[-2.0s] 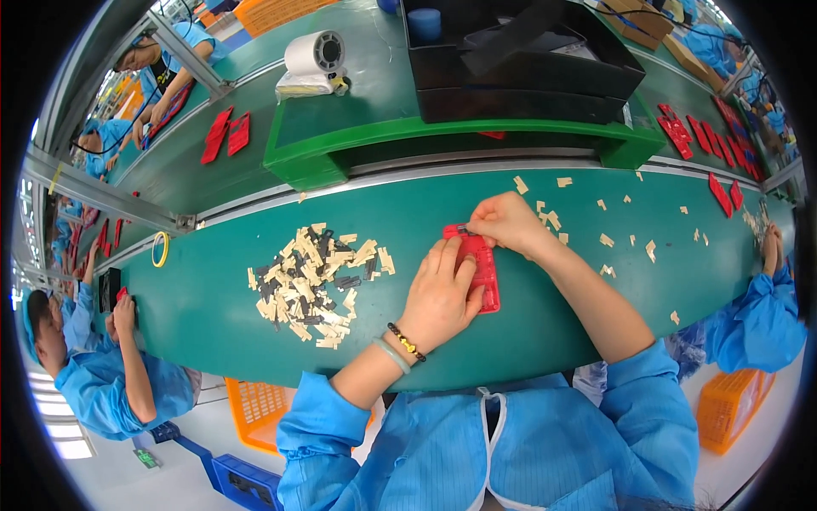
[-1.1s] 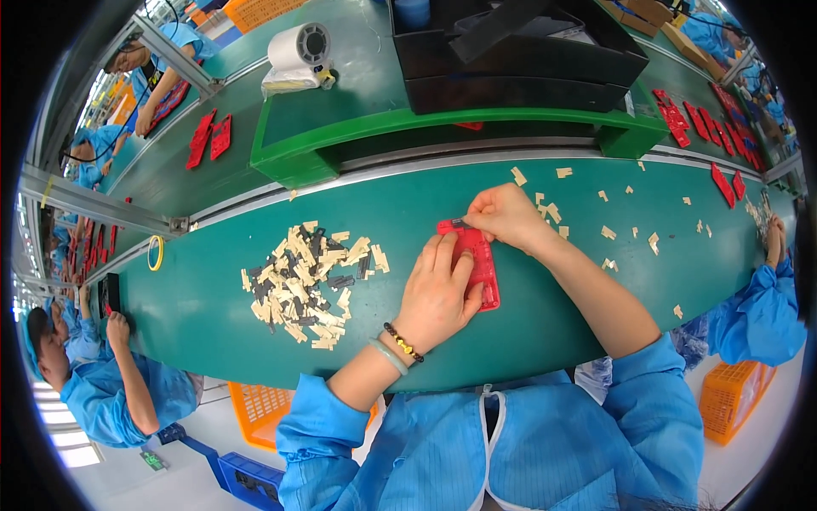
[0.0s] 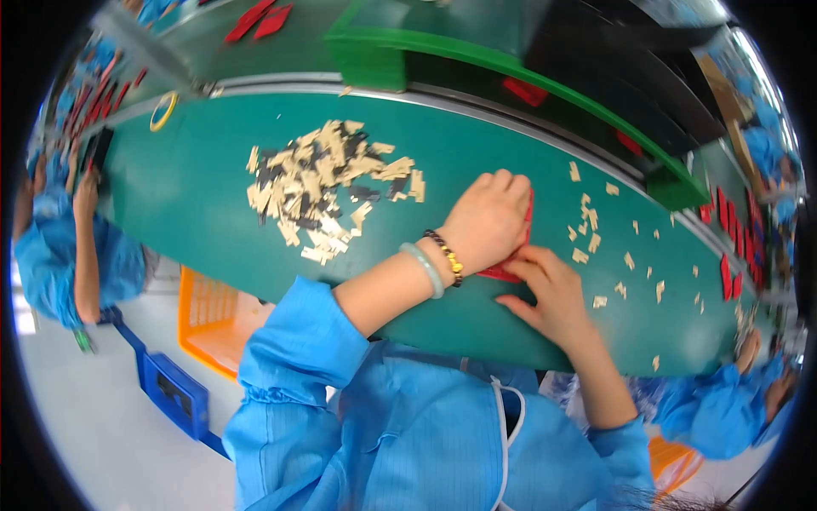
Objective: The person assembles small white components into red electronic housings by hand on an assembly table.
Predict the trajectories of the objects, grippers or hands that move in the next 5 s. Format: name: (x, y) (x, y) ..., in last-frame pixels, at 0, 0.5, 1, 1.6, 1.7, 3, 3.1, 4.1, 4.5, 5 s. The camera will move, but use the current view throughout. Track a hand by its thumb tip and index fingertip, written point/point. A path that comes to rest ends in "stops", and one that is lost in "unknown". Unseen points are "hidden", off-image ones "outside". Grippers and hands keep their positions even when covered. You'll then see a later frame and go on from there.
red phone housing: (513, 240) (427, 253) (214, 47) stops
red phone housing: (525, 91) (525, 91) (525, 91) (498, 174) (495, 230) (493, 251) (493, 251) (493, 251) (493, 251) (494, 245)
small black strip with cream backing: hidden hidden hidden hidden hidden (511, 207) (507, 230) (511, 198) (512, 186) (491, 206)
left hand: (516, 224)/(520, 198) (480, 290)/(497, 255) (285, 108)/(278, 76) (306, 157)/(299, 150) (331, 151)/(329, 142) (498, 217)/(502, 209) (496, 240)/(503, 231) (500, 221)/(526, 194) (498, 184)/(495, 142) (484, 261)/(491, 223)
right hand: (506, 290)/(511, 267) (502, 291)/(505, 270) (499, 168)/(502, 122) (503, 228)/(506, 210) (499, 289)/(500, 272) (517, 212)/(518, 199) (533, 208)/(533, 194) (540, 223)/(548, 200) (528, 189)/(533, 186) (497, 197)/(500, 202)

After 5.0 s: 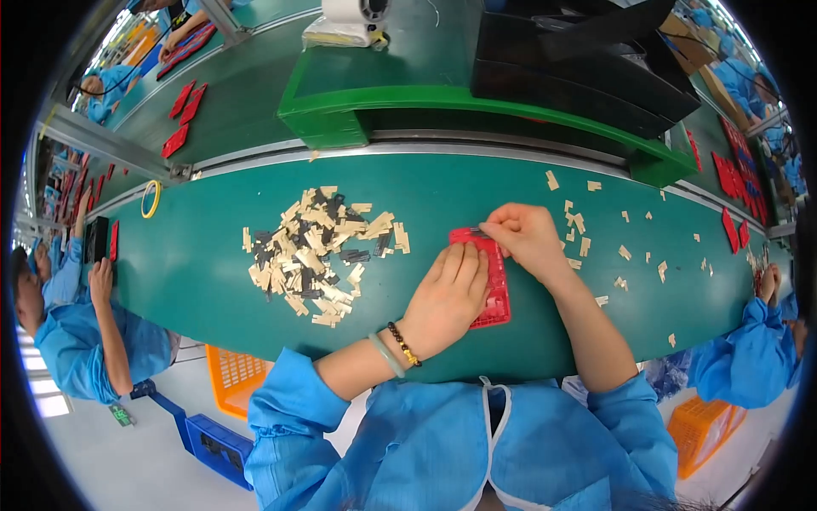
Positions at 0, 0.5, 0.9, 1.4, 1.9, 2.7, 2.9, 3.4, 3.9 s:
red phone housing: (485, 277) (487, 279) (480, 276) (485, 278) (482, 275) (472, 167) hidden hidden hidden
red phone housing: hidden hidden hidden hidden hidden hidden hidden (488, 247) (490, 280)
small cream-backed strip: hidden hidden hidden hidden hidden hidden hidden (353, 217) (449, 234)
left hand: (482, 290)/(481, 253) (481, 291)/(480, 255) (477, 289)/(477, 252) (493, 288)/(490, 251) (472, 272)/(482, 237) (386, 241)/(375, 218) (392, 237)/(383, 225) (348, 227)/(348, 214) (409, 263)/(427, 242)
right hand: (483, 224)/(486, 227) (477, 229)/(482, 233) (475, 229)/(478, 231) (495, 242)/(491, 234) (483, 327)/(486, 301) (491, 210)/(495, 191) (464, 117)/(467, 99) (504, 294)/(491, 285) (460, 235)/(449, 223)

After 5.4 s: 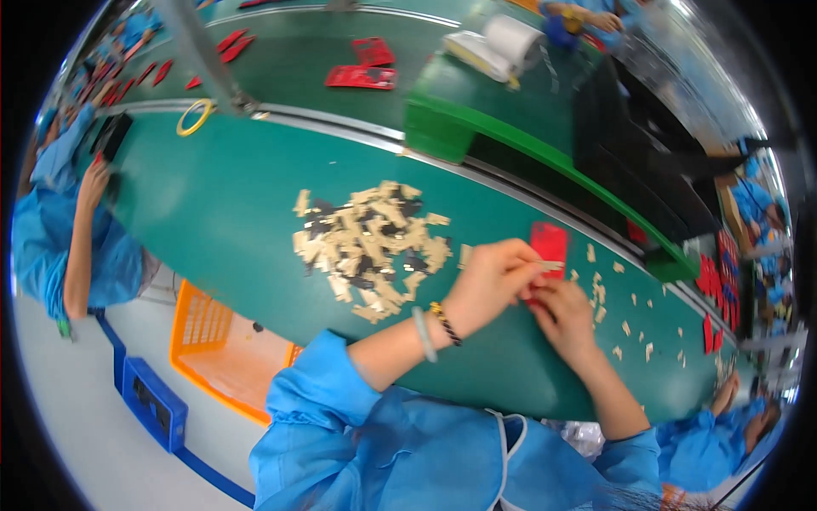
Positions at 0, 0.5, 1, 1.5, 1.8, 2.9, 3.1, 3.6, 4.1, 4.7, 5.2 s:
red phone housing: (548, 255) (496, 317) (496, 317) (496, 317) (496, 317) (496, 317) (496, 317) (507, 330) (506, 330) (504, 330) (510, 336)
small black strip with cream backing: (550, 266) (544, 288) (558, 306) (544, 312) (540, 315) (531, 285) (523, 258) (506, 290) (502, 291) (514, 291) hidden
left hand: (536, 265)/(539, 268) (536, 294)/(541, 291) (545, 313)/(555, 307) (525, 315)/(540, 306) (525, 317)/(540, 308) (511, 274)/(528, 249) (483, 259)/(508, 226) (500, 346)/(511, 310) (499, 348)/(511, 309) (505, 332)/(518, 299) (517, 331)/(521, 288)
right hand: (534, 308)/(537, 293) (548, 292)/(554, 281) (561, 310)/(565, 302) (546, 326)/(557, 311) (536, 321)/(550, 312) (538, 295)/(547, 292) (529, 259)/(540, 258) (512, 288)/(511, 294) (510, 289)/(510, 294) (534, 316)/(534, 300) (578, 203)/(587, 176)

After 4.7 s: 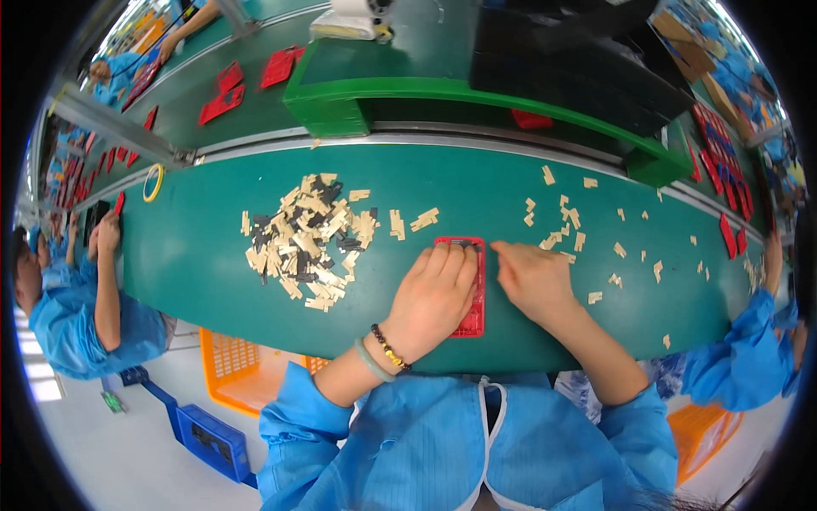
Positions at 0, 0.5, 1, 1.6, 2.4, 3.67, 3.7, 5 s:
red phone housing: (465, 286) (480, 291) (462, 163) (485, 117) stops
red phone housing: hidden (524, 111) (521, 117) (490, 234) (494, 262) stops
small black strip with cream backing: hidden hidden hidden (436, 229) (464, 217) (498, 250) (497, 251) (495, 219)
left hand: (469, 288)/(471, 250) (486, 283)/(475, 237) (457, 204)/(469, 168) (430, 231)/(426, 223) (459, 218)/(459, 227) (488, 262)/(494, 253) (487, 262)/(492, 254) (469, 240)/(487, 213)
right hand: (500, 262)/(495, 245) (531, 128)/(531, 97) (535, 138)/(531, 115) (488, 293)/(480, 280) (481, 227)/(482, 217) (498, 270)/(512, 255) (498, 270)/(512, 255) (500, 244)/(504, 234)

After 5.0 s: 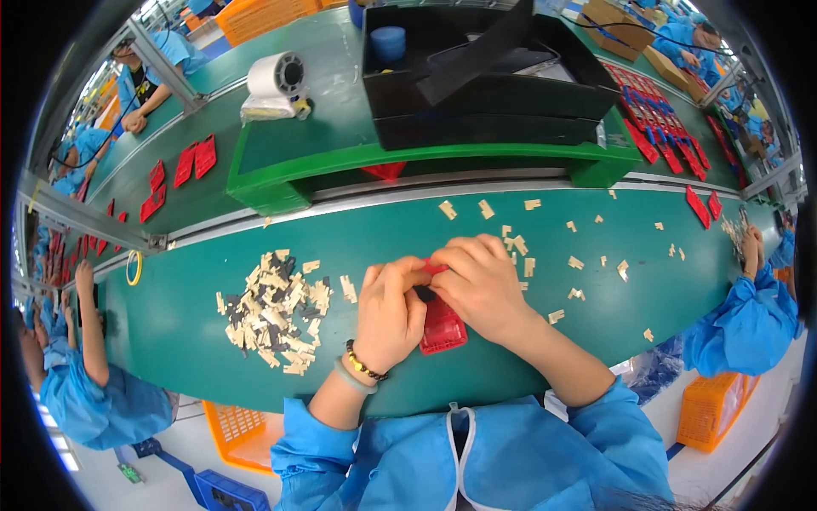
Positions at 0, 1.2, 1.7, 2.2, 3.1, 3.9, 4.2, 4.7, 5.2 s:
red phone housing: (440, 313) (441, 304) (444, 305) (450, 307) (417, 169) hidden hidden hidden hidden
small black strip with cream backing: hidden hidden hidden hidden (364, 289) (410, 262) (422, 258) (427, 276) (430, 277)
left hand: (410, 291)/(420, 264) (440, 304)/(432, 284) (441, 306)/(436, 279) (445, 283)/(441, 263) (361, 289)/(357, 281) (394, 250)/(400, 245) (409, 263)/(409, 258) (423, 285)/(428, 279) (430, 292)/(427, 286)
right hand: (441, 289)/(442, 279) (429, 260)/(434, 263) (443, 271)/(443, 262) (465, 357)/(458, 334) (441, 198)/(438, 185) (403, 288)/(404, 257) (436, 257)/(430, 251) (435, 276)/(434, 265) (472, 270)/(463, 260)

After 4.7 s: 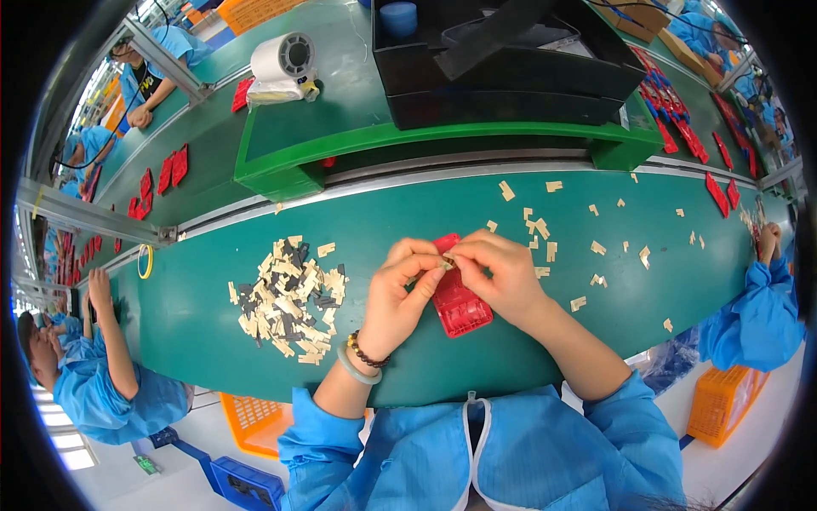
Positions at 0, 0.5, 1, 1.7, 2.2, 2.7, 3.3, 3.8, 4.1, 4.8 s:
small black strip with cream backing: (447, 262) (449, 263) (441, 272) (457, 296) (459, 294) (451, 266) (444, 241) (439, 242) (441, 242) (447, 243)
left hand: (442, 271)/(447, 266) (449, 278)/(446, 272) (435, 284)/(432, 279) (446, 301)/(449, 295) (451, 303)/(455, 291) (418, 271)/(431, 237) (469, 298)/(454, 272) (462, 294)/(452, 274) (462, 295)/(452, 275) (458, 295)/(448, 264)
right hand: (455, 263)/(454, 251) (494, 255)/(484, 246) (491, 243)/(478, 234) (463, 303)/(471, 289) (464, 303)/(477, 292) (456, 262)/(458, 255) (448, 235)/(455, 240) (444, 240)/(451, 241) (446, 240)/(453, 243) (467, 252)/(466, 240)

